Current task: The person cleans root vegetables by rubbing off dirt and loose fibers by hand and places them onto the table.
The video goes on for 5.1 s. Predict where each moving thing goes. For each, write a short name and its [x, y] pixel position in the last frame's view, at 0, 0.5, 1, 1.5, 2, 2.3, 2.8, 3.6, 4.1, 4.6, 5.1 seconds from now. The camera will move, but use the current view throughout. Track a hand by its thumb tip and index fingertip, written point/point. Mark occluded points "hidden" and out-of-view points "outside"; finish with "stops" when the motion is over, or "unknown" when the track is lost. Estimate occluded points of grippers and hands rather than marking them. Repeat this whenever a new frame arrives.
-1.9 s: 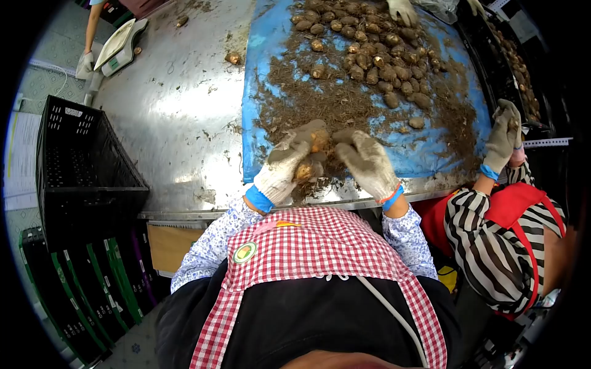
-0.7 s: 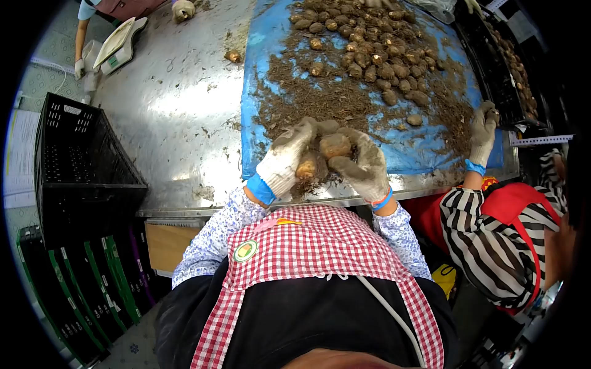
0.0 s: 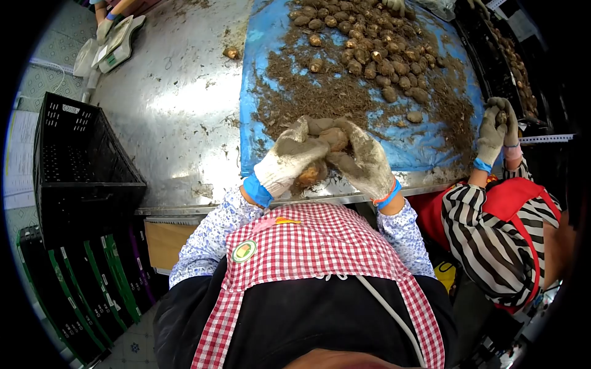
round brown taro root: [332, 139] [325, 144] [328, 140] [324, 145] [263, 88] [164, 9] stops
brown taro root with pale tip: [308, 174] [308, 167] [305, 161] [306, 162] [249, 108] [278, 113] [306, 117] [313, 106] [325, 111] [300, 83] [140, 27]
left hand: [328, 146]/[331, 126] [318, 142]/[324, 141] [313, 135]/[323, 132] [318, 140]/[322, 129] [246, 90]/[266, 88] [270, 91]/[288, 94] [295, 98]/[317, 105] [297, 100]/[323, 98] [311, 140]/[312, 118] [297, 90]/[300, 79] [234, 29]/[232, 26]
right hand: [329, 157]/[335, 126] [326, 159]/[326, 133] [331, 150]/[333, 119] [333, 133]/[328, 125] [339, 125]/[336, 112] [310, 127]/[315, 107] [325, 106]/[318, 95] [339, 112]/[341, 96] [354, 107]/[348, 96] [342, 86]/[344, 88] [316, 40]/[323, 33]

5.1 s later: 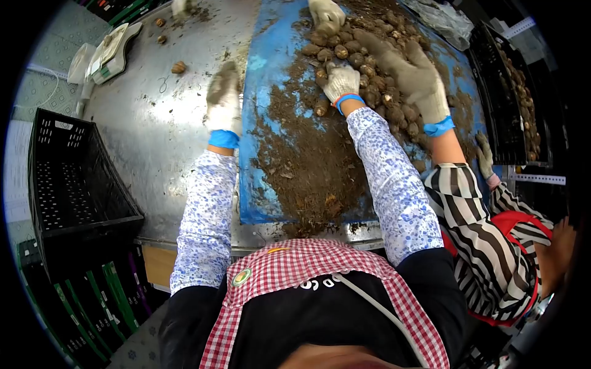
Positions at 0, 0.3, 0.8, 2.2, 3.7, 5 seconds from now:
small brown taro root: [322, 76] [309, 88] [342, 154] [334, 177] [166, 107] [166, 107]
elongated brown taro root: [320, 108] [320, 108] [320, 108] [320, 108] [329, 152] [338, 189]
left hand: [235, 73]/[232, 65] [276, 85]/[280, 79] [327, 152]/[332, 144] [293, 188]/[309, 176] [323, 139]/[325, 132] [312, 186]/[313, 171]
right hand: [324, 77]/[332, 69] [314, 93]/[311, 78] [350, 136]/[337, 129] [352, 187]/[338, 178] [335, 150]/[332, 139] [339, 209]/[342, 182]

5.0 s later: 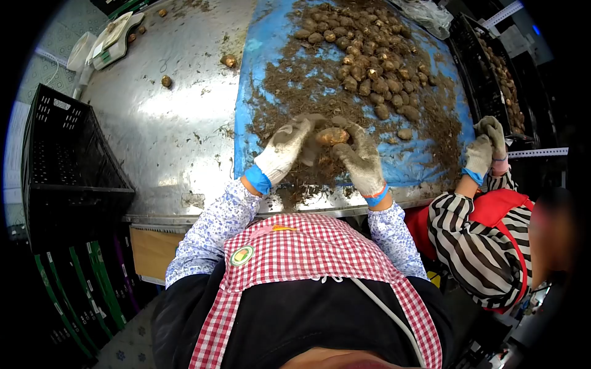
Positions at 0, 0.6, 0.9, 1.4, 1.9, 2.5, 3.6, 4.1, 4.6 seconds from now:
elongated brown taro root: [331, 137] [326, 126] [310, 116] [259, 77] [219, 51] stops
plump brown taro root: hidden hidden hidden [346, 50] [322, 59] [334, 118] [344, 127] [321, 150] [278, 94]
left hand: [307, 134]/[307, 124] [308, 118]/[310, 109] [299, 109]/[306, 101] [232, 52]/[225, 40] [297, 64]/[301, 62] [332, 109]/[338, 106] [329, 131]/[332, 121] [323, 127]/[328, 125] [273, 85]/[277, 82]
right hand: [334, 146]/[335, 122] [317, 135]/[318, 119] [311, 120]/[311, 102] [342, 60]/[347, 54] [334, 60]/[333, 53] [344, 119]/[338, 111] [339, 140]/[343, 121] [321, 164]/[325, 138] [343, 114]/[344, 109]

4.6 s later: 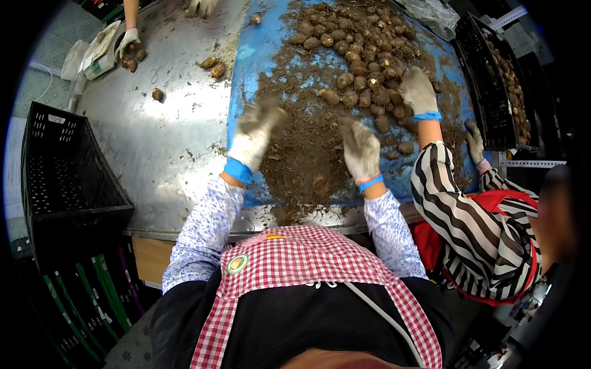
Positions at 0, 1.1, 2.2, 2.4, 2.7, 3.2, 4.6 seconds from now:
plump brown taro root: [268, 115] [218, 93] hidden hidden hidden hidden hidden
tapered brown taro root: [329, 96] hidden [338, 139] [323, 141] [329, 158] [329, 162] hidden
left hand: [263, 104]/[267, 99] [322, 143]/[323, 137] [328, 139]/[335, 140] [312, 136]/[331, 143] [317, 147]/[327, 163] [314, 164]/[323, 152] [205, 57]/[205, 56]
right hand: [338, 132]/[340, 126] [332, 134]/[323, 132] [330, 166]/[332, 158] [341, 162]/[335, 153] [326, 176]/[332, 149] [316, 185]/[322, 178] [350, 101]/[359, 96]

